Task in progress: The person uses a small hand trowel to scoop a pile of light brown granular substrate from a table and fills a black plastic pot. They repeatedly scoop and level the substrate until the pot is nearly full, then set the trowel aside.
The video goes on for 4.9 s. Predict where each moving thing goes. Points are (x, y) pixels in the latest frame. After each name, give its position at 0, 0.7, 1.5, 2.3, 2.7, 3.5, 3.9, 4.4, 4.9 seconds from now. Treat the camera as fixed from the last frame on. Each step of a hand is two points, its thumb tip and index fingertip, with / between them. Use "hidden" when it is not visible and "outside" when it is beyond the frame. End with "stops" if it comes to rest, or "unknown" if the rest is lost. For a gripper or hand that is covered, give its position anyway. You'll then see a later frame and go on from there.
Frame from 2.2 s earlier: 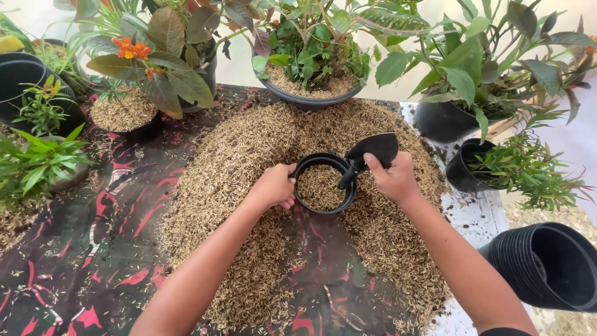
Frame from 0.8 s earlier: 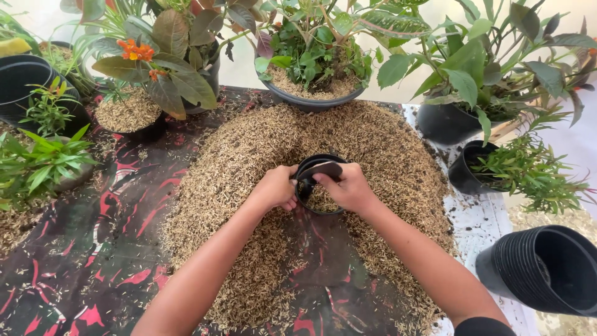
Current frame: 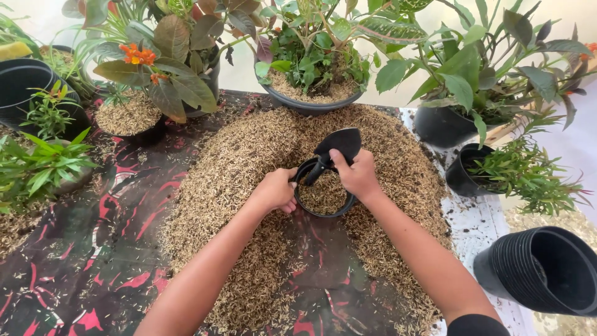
black hand trowel: (332, 153) (340, 150) (346, 147) (337, 171) (342, 176) (342, 256) (361, 275) (348, 287) (456, 271)
right hand: (332, 150)/(332, 167) (342, 147)/(348, 167) (345, 146)/(352, 160) (331, 168)/(334, 182) (343, 174)/(339, 177) (336, 249)/(336, 247) (351, 275)/(356, 282) (355, 328)/(362, 270) (507, 269)/(499, 263)

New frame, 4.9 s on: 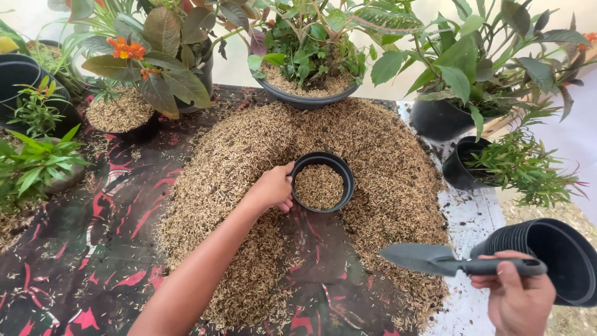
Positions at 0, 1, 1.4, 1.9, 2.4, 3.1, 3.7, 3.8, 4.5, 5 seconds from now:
black hand trowel: (453, 265) (377, 172) (364, 166) (381, 176) (356, 189) (345, 193) (434, 178) (430, 175) (370, 155) (357, 151)
right hand: (504, 262)/(496, 256) (402, 170)/(408, 168) (389, 168)/(394, 166) (408, 185)/(413, 184) (377, 204)/(383, 201) (351, 215)/(350, 212) (463, 184)/(463, 183) (454, 175)/(456, 174) (388, 157)/(390, 156) (379, 155)/(383, 155)

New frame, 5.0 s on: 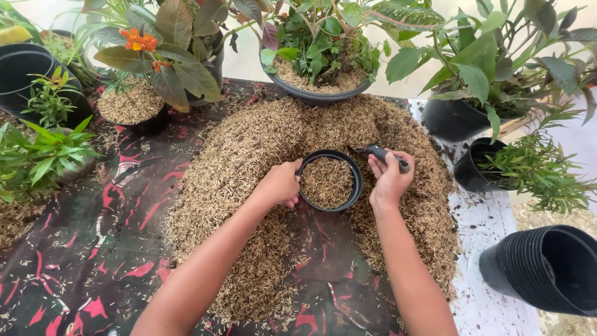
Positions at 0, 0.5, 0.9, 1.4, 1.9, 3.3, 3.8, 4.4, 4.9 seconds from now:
black hand trowel: (368, 149) (378, 175) (358, 189) (359, 188) (351, 187) (342, 165) (325, 161) (321, 149) (335, 133)
right hand: (390, 154)/(393, 154) (405, 193)/(411, 191) (362, 214)/(368, 211) (370, 210)/(373, 208) (360, 210)/(360, 209) (341, 165)/(341, 171) (327, 159)/(324, 163) (327, 146)/(328, 158) (337, 135)/(337, 136)

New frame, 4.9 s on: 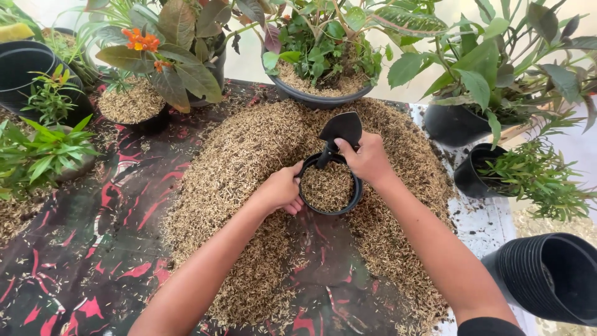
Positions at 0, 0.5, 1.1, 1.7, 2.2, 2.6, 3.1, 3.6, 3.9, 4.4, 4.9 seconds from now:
black hand trowel: (337, 136) (350, 138) (373, 141) (368, 169) (363, 186) (355, 191) (347, 172) (358, 150) (353, 164) (346, 152) (330, 157)
right hand: (339, 139)/(338, 139) (352, 140)/(354, 145) (373, 143)/(373, 152) (370, 169)/(373, 182) (357, 182)/(360, 194) (354, 188)/(351, 189) (349, 171)/(345, 175) (360, 151)/(362, 165) (354, 161)/(361, 178) (348, 151)/(349, 163) (334, 156)/(339, 172)

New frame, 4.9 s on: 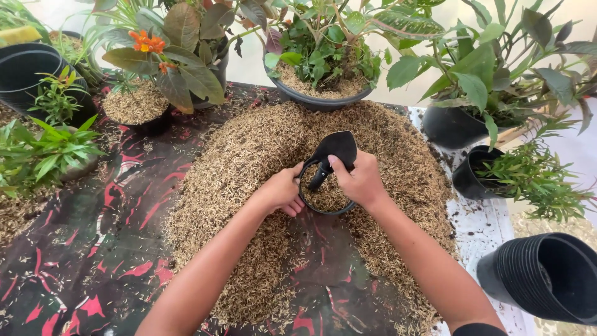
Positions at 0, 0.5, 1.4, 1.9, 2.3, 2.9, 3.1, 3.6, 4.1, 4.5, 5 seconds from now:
black hand trowel: (330, 157) (337, 164) (369, 161) (357, 157) (352, 146) (342, 141) (330, 154) (327, 144) (332, 141) (349, 135) (342, 160)
right hand: (334, 156)/(339, 171) (342, 162)/(343, 174) (373, 161)/(372, 169) (362, 155)/(361, 165) (355, 144)/(355, 155) (346, 138)/(347, 153) (331, 150)/(338, 166) (331, 142)/(336, 157) (334, 138)/(337, 152) (352, 134)/(355, 150) (345, 156)/(346, 172)

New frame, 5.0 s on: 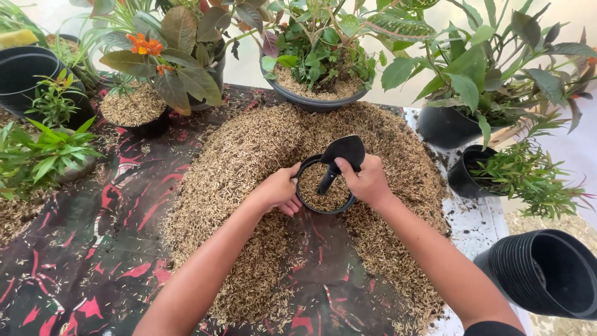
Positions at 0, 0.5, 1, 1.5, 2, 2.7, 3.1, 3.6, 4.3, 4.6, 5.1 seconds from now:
black hand trowel: (339, 161) (330, 165) (319, 158) (328, 174) (357, 166) (338, 154) (335, 274) (349, 278) (452, 175) (404, 166) (384, 163)
right hand: (341, 157)/(342, 172) (331, 164)/(329, 170) (320, 157)/(322, 166) (326, 168)/(324, 176) (358, 165)/(356, 173) (338, 154)/(336, 155) (329, 274)/(333, 269) (377, 293)/(371, 279) (481, 166)/(478, 164) (426, 161)/(428, 156) (399, 169)/(402, 165)

